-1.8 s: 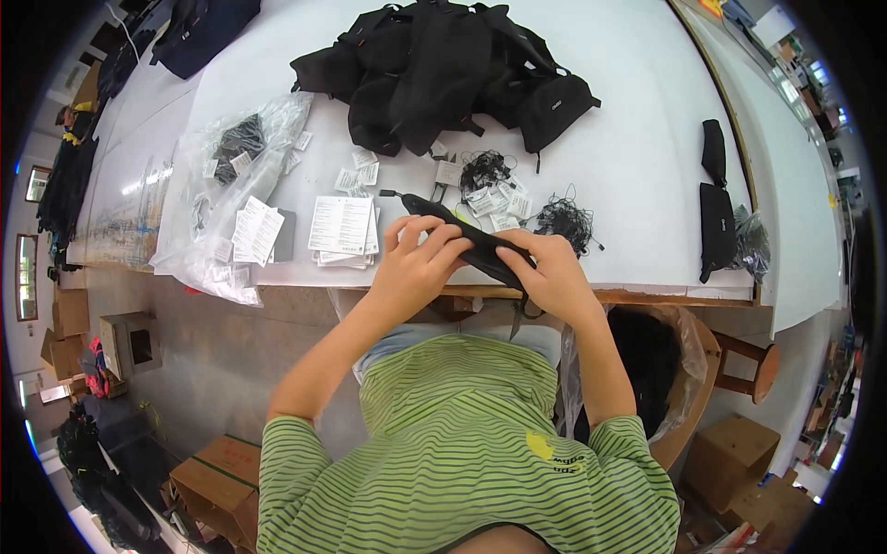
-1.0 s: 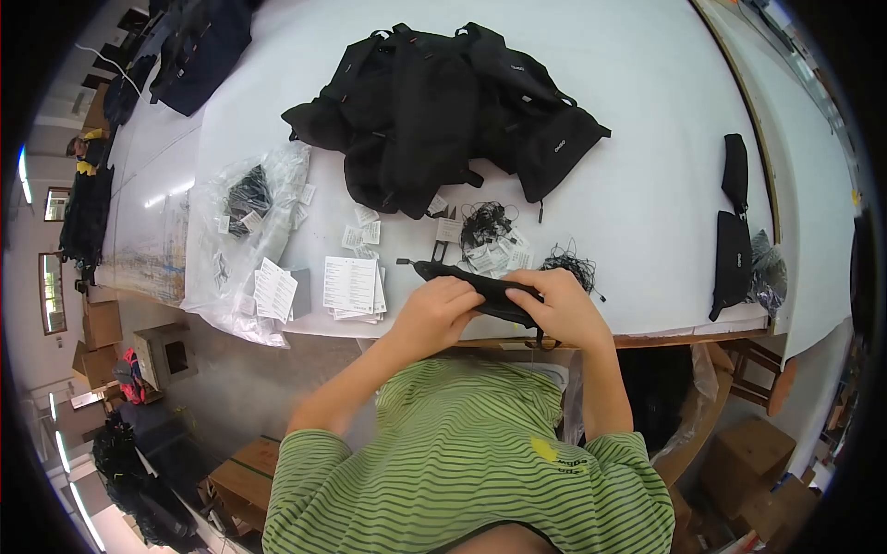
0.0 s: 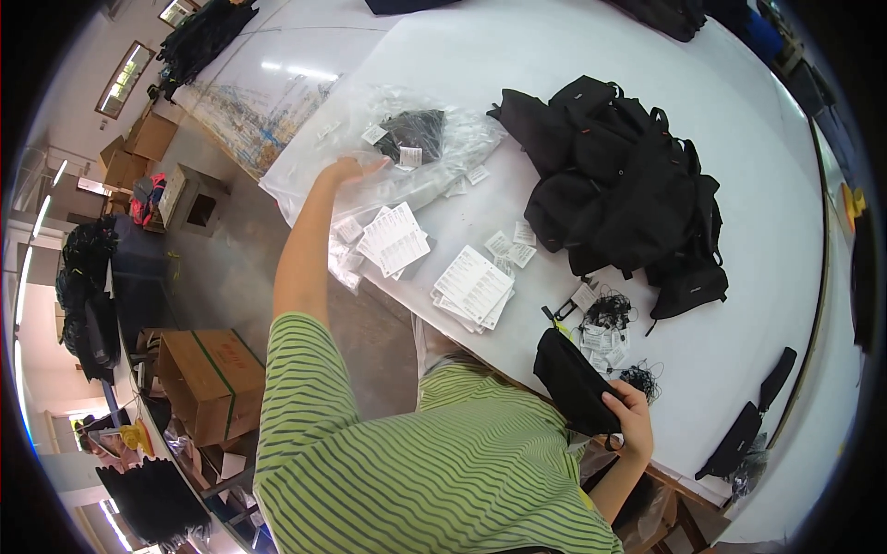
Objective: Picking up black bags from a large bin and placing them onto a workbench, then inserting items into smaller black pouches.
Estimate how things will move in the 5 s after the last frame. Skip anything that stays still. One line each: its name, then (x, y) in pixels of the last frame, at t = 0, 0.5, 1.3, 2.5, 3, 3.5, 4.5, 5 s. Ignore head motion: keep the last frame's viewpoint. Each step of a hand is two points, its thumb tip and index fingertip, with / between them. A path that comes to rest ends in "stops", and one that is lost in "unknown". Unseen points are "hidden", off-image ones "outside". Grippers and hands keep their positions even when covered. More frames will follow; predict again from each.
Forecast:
black zip pouch: (572, 381) (551, 382) (545, 385) (545, 415) (531, 407) (548, 390) (570, 351) (564, 344)
clear plastic bag of sachets: (388, 163) (384, 166) (375, 163) (375, 163) (384, 157) (377, 149) (407, 167) (407, 167)
handful of white sachets: hidden hidden (319, 161) (606, 332) stops
dark gray hang tag: hidden hidden hidden hidden hidden (567, 443) (589, 399) (616, 408)
left hand: (386, 173)/(365, 166) (397, 197)/(386, 164) (327, 162)/(312, 155) (334, 224)/(312, 214) (354, 186)/(337, 167) (335, 124)/(331, 119) (540, 366)/(550, 356) (541, 366)/(540, 353)
right hand: (603, 398)/(599, 392) (581, 394)/(577, 388) (574, 396)/(571, 389) (571, 422)/(566, 413) (555, 411)/(551, 402) (579, 405)/(577, 392) (582, 419)/(611, 374) (603, 410)/(611, 392)

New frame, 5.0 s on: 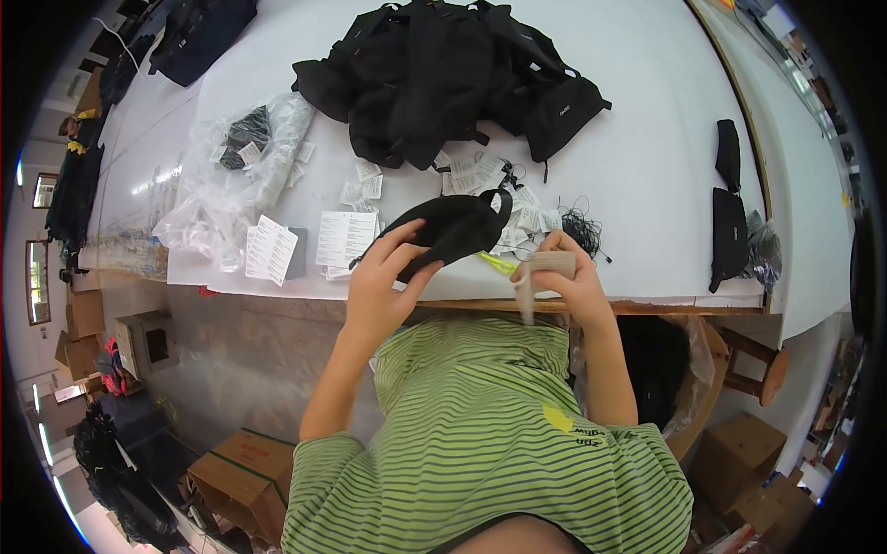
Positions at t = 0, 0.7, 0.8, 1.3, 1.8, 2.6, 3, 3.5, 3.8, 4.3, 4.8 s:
black zip pouch: (443, 231) (469, 266) (470, 264) (470, 270) (466, 272) (492, 270) (474, 258) (475, 263) (475, 260) (486, 261) (459, 225)
dark gray hang tag: (552, 265) (632, 257) (633, 244) (561, 220) (582, 204) (547, 224) hidden hidden hidden hidden hidden
left hand: (435, 267)/(425, 254) (478, 302)/(479, 290) (479, 302)/(480, 289) (466, 308)/(463, 285) (445, 308)/(443, 294) (467, 301)/(469, 288) (483, 296)/(486, 271) (491, 205)/(479, 188) (478, 207)/(469, 190) (474, 266)/(469, 246) (464, 254)/(467, 224)
right hand: (538, 274)/(535, 252) (623, 261)/(629, 254) (628, 246)/(633, 238) (576, 212)/(549, 214) (586, 200)/(575, 215) (552, 224)/(554, 238) (499, 285)/(509, 264) (512, 286)/(524, 274) (511, 281)/(522, 270) (510, 281)/(521, 270) (494, 267)/(511, 252)

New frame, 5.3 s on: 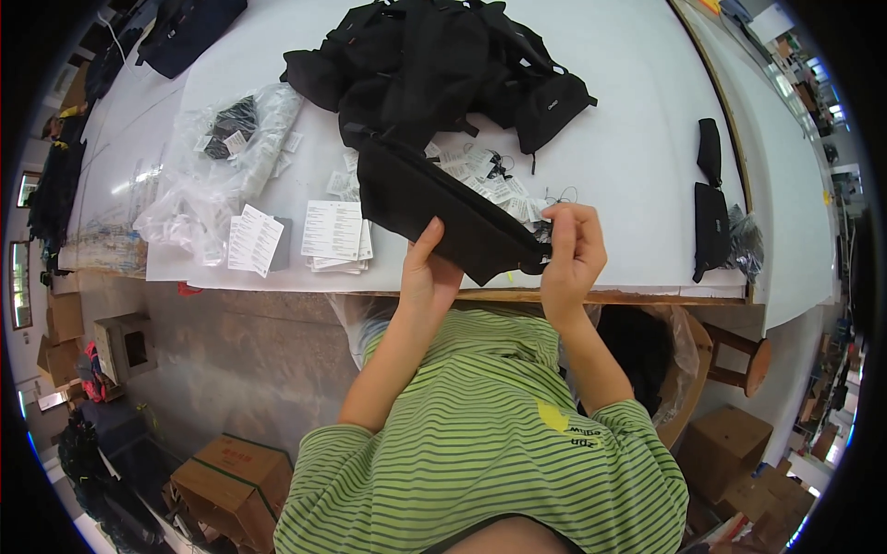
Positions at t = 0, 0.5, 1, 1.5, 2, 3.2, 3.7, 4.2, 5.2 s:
black zip pouch: (446, 211) (432, 213) (436, 218) (493, 261) (453, 232) (433, 228) (429, 231) (426, 235) (475, 230)
left hand: (433, 219)/(441, 201) (425, 229)/(425, 200) (430, 231)/(425, 205) (498, 268)/(499, 244) (446, 229)/(460, 220) (418, 226)/(439, 217) (415, 224)/(433, 214) (412, 229)/(433, 219) (473, 261)/(462, 241)
right hand: (546, 218)/(539, 217) (535, 240)/(528, 229) (545, 248)/(545, 236) (545, 190)/(551, 185) (492, 277)/(500, 270) (475, 309)/(479, 301) (483, 287)/(483, 286) (476, 290)/(475, 292) (496, 245)/(506, 214)

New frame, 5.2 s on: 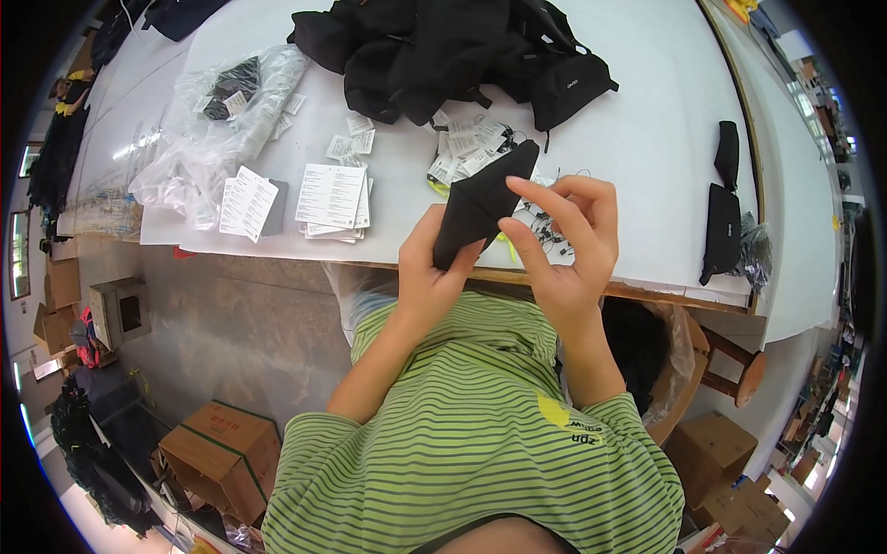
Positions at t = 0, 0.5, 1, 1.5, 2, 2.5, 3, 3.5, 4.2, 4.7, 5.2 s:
black zip pouch: (482, 205) (492, 208) (437, 201) (477, 206) (485, 220) (687, 156) (661, 169) stops
black zip pouch: (722, 230) (722, 230) (722, 230) (722, 230) (722, 230) (722, 230) (719, 229) (709, 207) (686, 169) stops
black zip pouch: (726, 152) (726, 152) (726, 152) (726, 152) (726, 152) (726, 152) (726, 152) (726, 152) (733, 147) (734, 150) (707, 172)
left hand: (478, 238)/(468, 215) (479, 248)/(475, 223) (405, 197)/(421, 180) (413, 208)/(397, 177) (434, 215)/(419, 200) (423, 229)/(433, 232) (463, 258)/(470, 263) (507, 295)/(511, 299) (528, 306)/(530, 307) (547, 320)/(548, 316) (673, 467)/(655, 451)
right hand: (506, 222)/(520, 188) (523, 207)/(531, 204) (499, 281)/(507, 260) (521, 257)/(529, 228) (545, 240)/(549, 222) (696, 202)/(702, 197) (720, 251)/(736, 258) (706, 216)/(715, 217) (723, 171)/(730, 171) (731, 175)/(734, 178) (708, 209)/(706, 209)

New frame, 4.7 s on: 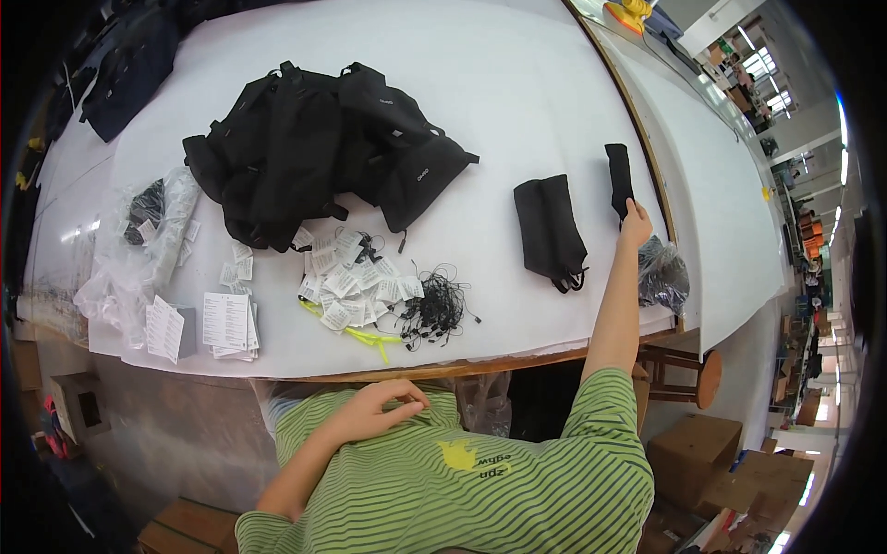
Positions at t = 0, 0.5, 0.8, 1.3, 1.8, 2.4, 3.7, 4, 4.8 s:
black zip pouch: (619, 177) (582, 217) (585, 219) (574, 223) stops
dark gray hang tag with white label: (165, 328) (165, 328) (165, 328) (165, 328) (165, 328) hidden (314, 351) (311, 355) (333, 345)
white printed card: (226, 320) (226, 320) (226, 320) (226, 320) (226, 320) (229, 316) hidden hidden (364, 367)
black tag string: hidden hidden hidden hidden (420, 269) (458, 259) (336, 337) (336, 335) (350, 325)
left hand: (421, 410)/(425, 404) (565, 530)/(558, 510) outside/(570, 549) (429, 448)/(441, 437) (216, 323)/(189, 310) (230, 321)/(201, 306) (322, 354)/(323, 334) (324, 357)/(325, 333) (339, 289)/(342, 288)
right hand: (625, 201)/(630, 203) (598, 249)/(598, 247) (599, 248)/(611, 250) (458, 253)/(461, 249) (425, 270)/(430, 265) (502, 239)/(511, 240) (340, 348)/(347, 341) (339, 344)/(345, 334) (355, 345)/(363, 346)

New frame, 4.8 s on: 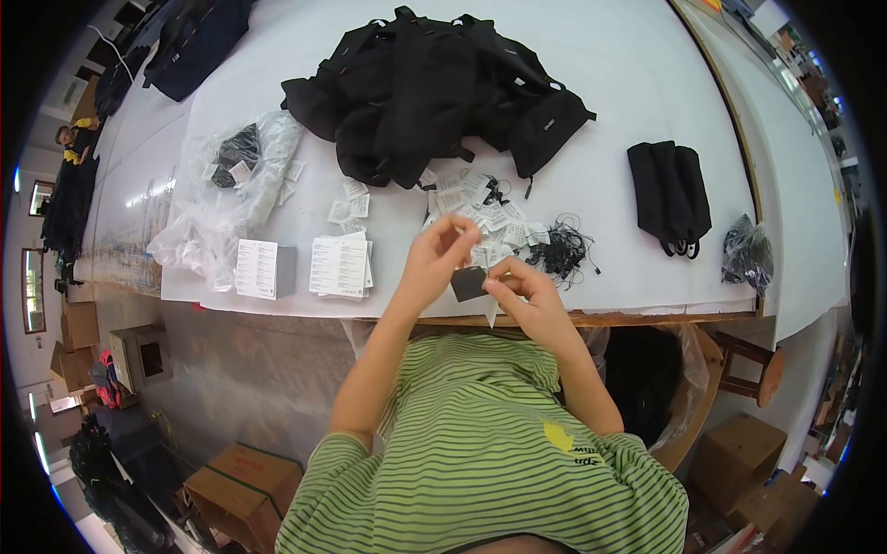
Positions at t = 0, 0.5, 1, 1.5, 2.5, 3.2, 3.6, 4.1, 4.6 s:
dark gray hang tag with white label: (468, 284) (502, 293) hidden hidden (477, 302) (473, 294) (471, 294) (469, 292) (481, 288)
white printed card: (492, 310) (521, 319) hidden hidden (461, 319) hidden hidden hidden hidden
black zip pouch: hidden (435, 143) (451, 239) (448, 254) stops
left hand: (472, 229)/(473, 229) (467, 154)/(468, 161) (460, 270)/(459, 263) (452, 300)/(453, 284) (441, 302)/(446, 299) (471, 302)/(467, 299) (468, 303)/(465, 298) (468, 300)/(465, 296) (474, 309)/(467, 302)
right hand: (488, 286)/(494, 288) (513, 290)/(515, 294) (483, 264)/(483, 262) (464, 299)/(463, 291) (510, 292)/(512, 281) (484, 295)/(483, 298) (486, 295)/(488, 295) (482, 297)/(483, 297) (478, 303)/(476, 304)

